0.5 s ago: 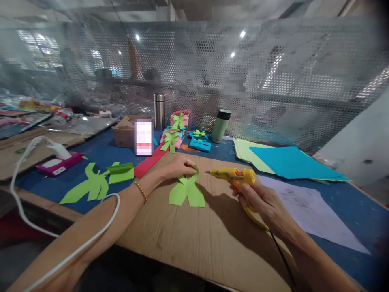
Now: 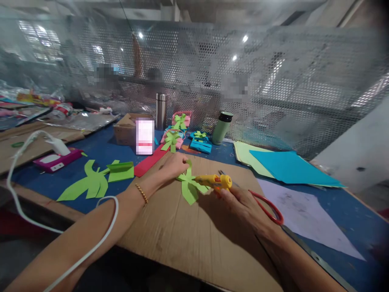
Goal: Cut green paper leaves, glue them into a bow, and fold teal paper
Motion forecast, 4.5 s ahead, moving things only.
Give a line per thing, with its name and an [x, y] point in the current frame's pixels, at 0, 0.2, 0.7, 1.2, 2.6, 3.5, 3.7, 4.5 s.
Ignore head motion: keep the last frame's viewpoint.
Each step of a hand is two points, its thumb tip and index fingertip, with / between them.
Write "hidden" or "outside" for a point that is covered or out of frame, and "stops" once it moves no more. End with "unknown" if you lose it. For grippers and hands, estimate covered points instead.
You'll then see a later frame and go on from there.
yellow hot glue gun: [216, 181] [212, 180] [208, 182] [208, 182] [208, 183] [208, 184] [211, 179] [209, 179]
left hand: [186, 167]/[187, 172] [186, 168]/[186, 173] [186, 167]/[187, 171] [190, 170]/[195, 169] [183, 171]/[187, 176] stops
right hand: [219, 189]/[218, 200] [214, 186]/[217, 200] [210, 188]/[214, 200] [210, 190]/[212, 200] [210, 190]/[212, 201] [210, 192]/[214, 204] [212, 189]/[214, 199] [211, 186]/[212, 197]

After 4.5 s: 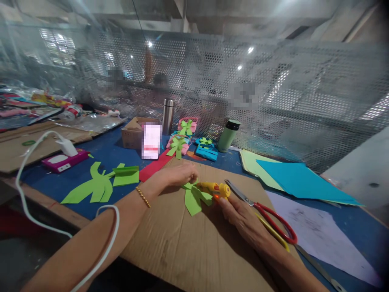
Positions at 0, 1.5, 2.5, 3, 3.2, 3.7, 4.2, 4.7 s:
yellow hot glue gun: [216, 189] [214, 186] [215, 186] [213, 187] [214, 187] [248, 179] [228, 186] [219, 187]
left hand: [189, 177]/[191, 185] [189, 178]/[191, 184] [189, 178]/[191, 184] [190, 178]/[191, 184] [190, 178]/[191, 184] [188, 170]/[185, 171] [188, 183]/[182, 182] [189, 184]/[184, 181]
right hand: [219, 197]/[219, 209] [217, 194]/[219, 208] [217, 193]/[220, 208] [217, 193]/[218, 206] [217, 193]/[219, 206] [250, 186]/[238, 197] [232, 193]/[230, 207] [223, 194]/[224, 208]

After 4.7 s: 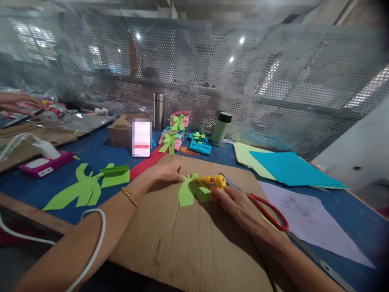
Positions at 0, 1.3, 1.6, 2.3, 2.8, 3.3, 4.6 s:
yellow hot glue gun: [212, 181] [213, 180] [212, 180] [225, 180] [220, 184] [219, 186] [212, 185]
green paper bow: [190, 188] [190, 188] [189, 187] [194, 187] [192, 193] [194, 196] [191, 194]
left hand: [183, 180]/[178, 177] [182, 180]/[179, 177] [182, 180]/[179, 177] [179, 196]/[185, 190] [176, 203]/[187, 196] [182, 198]/[185, 202] [178, 193]/[182, 197]
right hand: [216, 188]/[218, 202] [216, 187]/[220, 202] [214, 186]/[218, 202] [228, 187]/[225, 204] [228, 195]/[217, 207] [225, 195]/[215, 207] [217, 192]/[221, 209]

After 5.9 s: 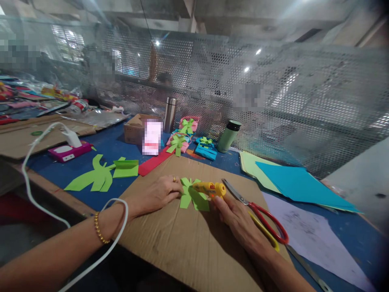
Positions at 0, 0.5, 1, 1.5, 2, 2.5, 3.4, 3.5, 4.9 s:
left hand: [182, 193]/[183, 198] [182, 193]/[183, 199] [182, 193]/[185, 197] [185, 191]/[187, 197] [189, 181]/[194, 181] [188, 180]/[189, 180] [189, 182]/[190, 186] stops

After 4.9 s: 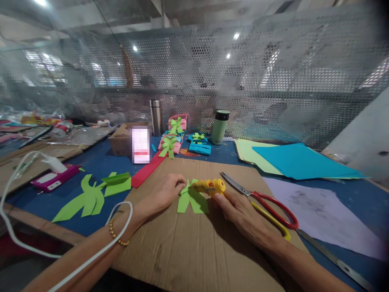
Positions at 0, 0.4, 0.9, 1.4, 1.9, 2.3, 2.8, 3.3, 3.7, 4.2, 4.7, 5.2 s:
yellow hot glue gun: [211, 186] [210, 186] [209, 184] [211, 185] [208, 185] [208, 183] [212, 186] [211, 186] [210, 185] [212, 186] [228, 175] [227, 178]
left hand: [185, 185]/[187, 190] [185, 185]/[187, 189] [185, 186]/[186, 190] [185, 186]/[186, 191] [185, 186]/[187, 190] [185, 185]/[186, 191] [185, 185]/[185, 191] [185, 185]/[186, 190] [184, 185]/[186, 190] [185, 185]/[186, 190] [178, 170]/[181, 173] [192, 223]/[191, 216]
right hand: [214, 192]/[218, 209] [214, 191]/[221, 210] [212, 190]/[219, 206] [214, 192]/[220, 208] [211, 191]/[218, 208] [212, 190]/[219, 206] [215, 192]/[218, 206] [213, 192]/[218, 206] [213, 192]/[217, 206] [215, 193]/[218, 206] [230, 182]/[230, 200] [230, 185]/[228, 200]

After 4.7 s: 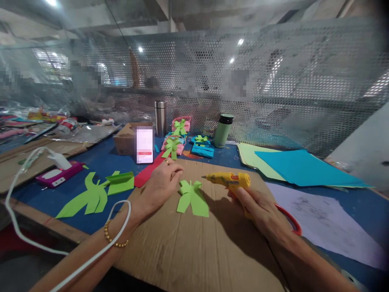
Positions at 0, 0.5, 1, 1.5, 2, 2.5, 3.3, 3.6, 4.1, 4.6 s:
yellow hot glue gun: [232, 179] [231, 182] [226, 189] [224, 191] [226, 198] [222, 201] stops
green paper bow: [192, 197] [192, 198] [178, 202] [192, 212] stops
left hand: [182, 172]/[184, 174] [195, 225]/[194, 218] [186, 222]/[191, 210] [193, 239]/[207, 236] [197, 241]/[204, 240] [193, 237]/[201, 238] [195, 220]/[200, 222] [192, 213]/[192, 203] [193, 211]/[188, 207] [194, 213]/[192, 218]
right hand: [235, 186]/[233, 204] [235, 189]/[231, 204] [230, 199]/[228, 213] [229, 203]/[229, 217] [235, 207]/[242, 222] [230, 208]/[241, 225] stops

